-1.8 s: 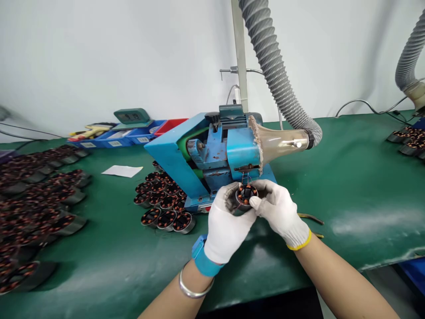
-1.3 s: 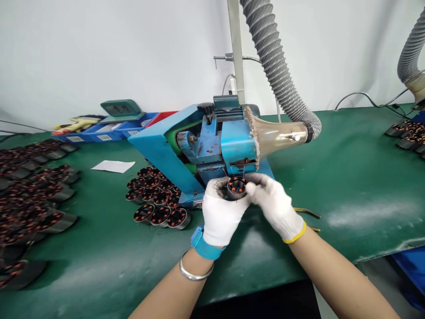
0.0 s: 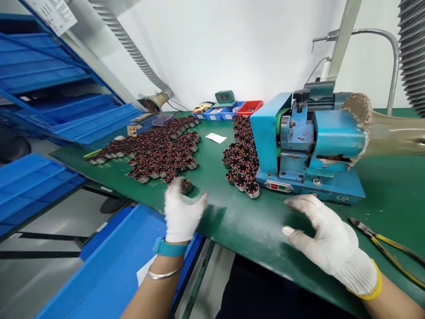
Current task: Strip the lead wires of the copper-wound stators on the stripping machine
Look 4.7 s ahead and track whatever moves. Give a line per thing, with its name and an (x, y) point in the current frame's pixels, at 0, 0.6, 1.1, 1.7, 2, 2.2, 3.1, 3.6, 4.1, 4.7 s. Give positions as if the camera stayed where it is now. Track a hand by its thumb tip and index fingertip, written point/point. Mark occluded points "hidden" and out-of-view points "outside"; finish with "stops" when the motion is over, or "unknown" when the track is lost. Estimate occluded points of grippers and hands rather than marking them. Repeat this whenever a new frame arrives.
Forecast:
copper-wound stator: (241, 183) (261, 196) (328, 180) (330, 173) (316, 187) (315, 185) (316, 201) (319, 186) (325, 172) (319, 188)
left hand: (211, 193)/(190, 176) (265, 202)/(260, 199) (350, 188)/(331, 172) (350, 182)/(330, 168) (329, 205)/(321, 174) (329, 200)/(316, 174) (327, 217)/(317, 188) (342, 199)/(319, 170) (343, 183)/(328, 166) (339, 201)/(319, 176)
right hand: (289, 224)/(286, 205) (282, 225)/(282, 197) (319, 192)/(328, 177) (323, 189)/(331, 173) (313, 204)/(321, 177) (317, 208)/(323, 172) (349, 185)/(347, 199) (319, 194)/(323, 177) (337, 175)/(330, 160) (337, 196)/(331, 176)

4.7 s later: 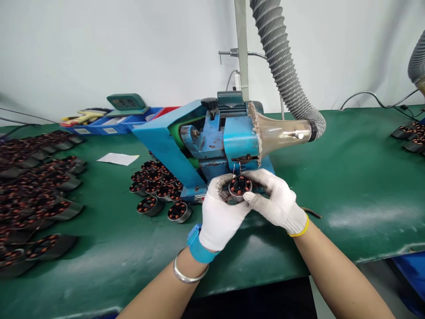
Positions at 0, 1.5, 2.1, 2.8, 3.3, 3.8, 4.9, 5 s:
copper-wound stator: (240, 188) (247, 168) (238, 206) (31, 273) stops
copper-wound stator: (149, 206) (149, 206) (149, 206) (143, 209) (206, 208) (241, 173) (238, 184) (240, 185)
left hand: (253, 194)/(236, 177) (258, 175)/(248, 164) (239, 214)/(226, 196) (162, 213)/(140, 200) (224, 213)/(208, 193) (252, 177)/(247, 168) (251, 192)/(237, 172) (253, 193)/(236, 176)
right hand: (246, 193)/(241, 176) (238, 172)/(243, 169) (224, 224)/(229, 192) (219, 236)/(217, 206) (212, 236)/(215, 196) (240, 178)/(241, 169) (241, 189)/(247, 173) (238, 191)/(246, 173)

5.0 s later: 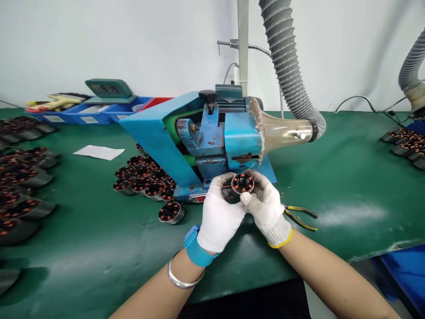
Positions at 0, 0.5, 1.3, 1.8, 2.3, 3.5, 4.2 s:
copper-wound stator: (242, 185) (243, 173) (247, 171) (241, 170) (240, 168) (197, 237) hidden
left hand: (255, 194)/(236, 176) (257, 180)/(243, 165) (255, 177)/(241, 170) (249, 172)/(235, 169) (247, 169)/(233, 170) (219, 239)/(196, 221) (183, 225)/(161, 210)
right hand: (240, 193)/(247, 173) (244, 175)/(245, 164) (248, 174)/(246, 165) (244, 170)/(241, 165) (245, 168)/(241, 162) (214, 249)/(211, 217) (220, 225)/(222, 203)

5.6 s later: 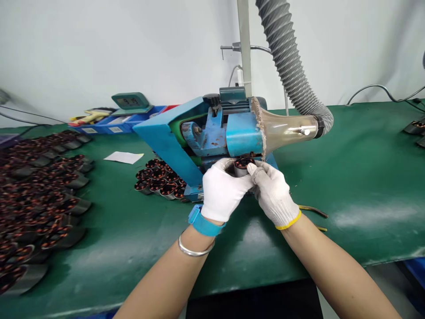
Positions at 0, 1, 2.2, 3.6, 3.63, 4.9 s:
copper-wound stator: (244, 166) (248, 186) (247, 172) (243, 194) stops
pile of copper-wound stators: (239, 137) (248, 126) (240, 134) (207, 150) (207, 150) hidden
left hand: (255, 172)/(244, 170) (258, 191)/(246, 173) (256, 179)/(249, 163) (251, 198)/(245, 179) (251, 198)/(245, 180) (252, 197)/(239, 186)
right hand: (246, 164)/(244, 165) (260, 172)/(254, 176) (246, 176)/(247, 163) (248, 188)/(246, 179) (249, 187)/(247, 181) (264, 180)/(260, 169)

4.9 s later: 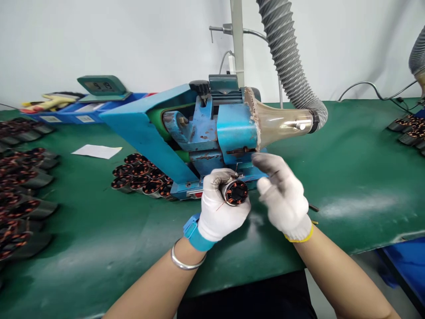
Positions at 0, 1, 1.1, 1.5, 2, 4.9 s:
copper-wound stator: (234, 192) (236, 173) (234, 169) (234, 164) (235, 165) hidden
left hand: (246, 194)/(232, 183) (251, 182)/(234, 164) (248, 177)/(233, 162) (247, 173)/(235, 161) (245, 173)/(239, 162) outside
right hand: (260, 177)/(255, 165) (237, 176)/(237, 162) (235, 172)/(235, 159) (237, 165)/(237, 158) (236, 167)/(241, 160) unknown

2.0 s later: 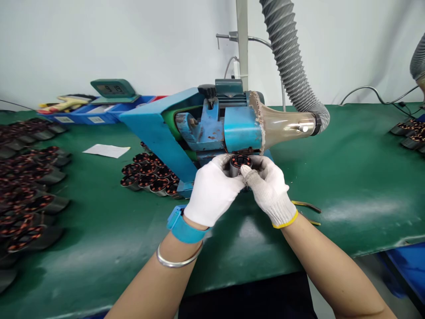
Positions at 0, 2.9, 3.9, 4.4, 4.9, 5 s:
left hand: (249, 172)/(243, 162) outside unknown

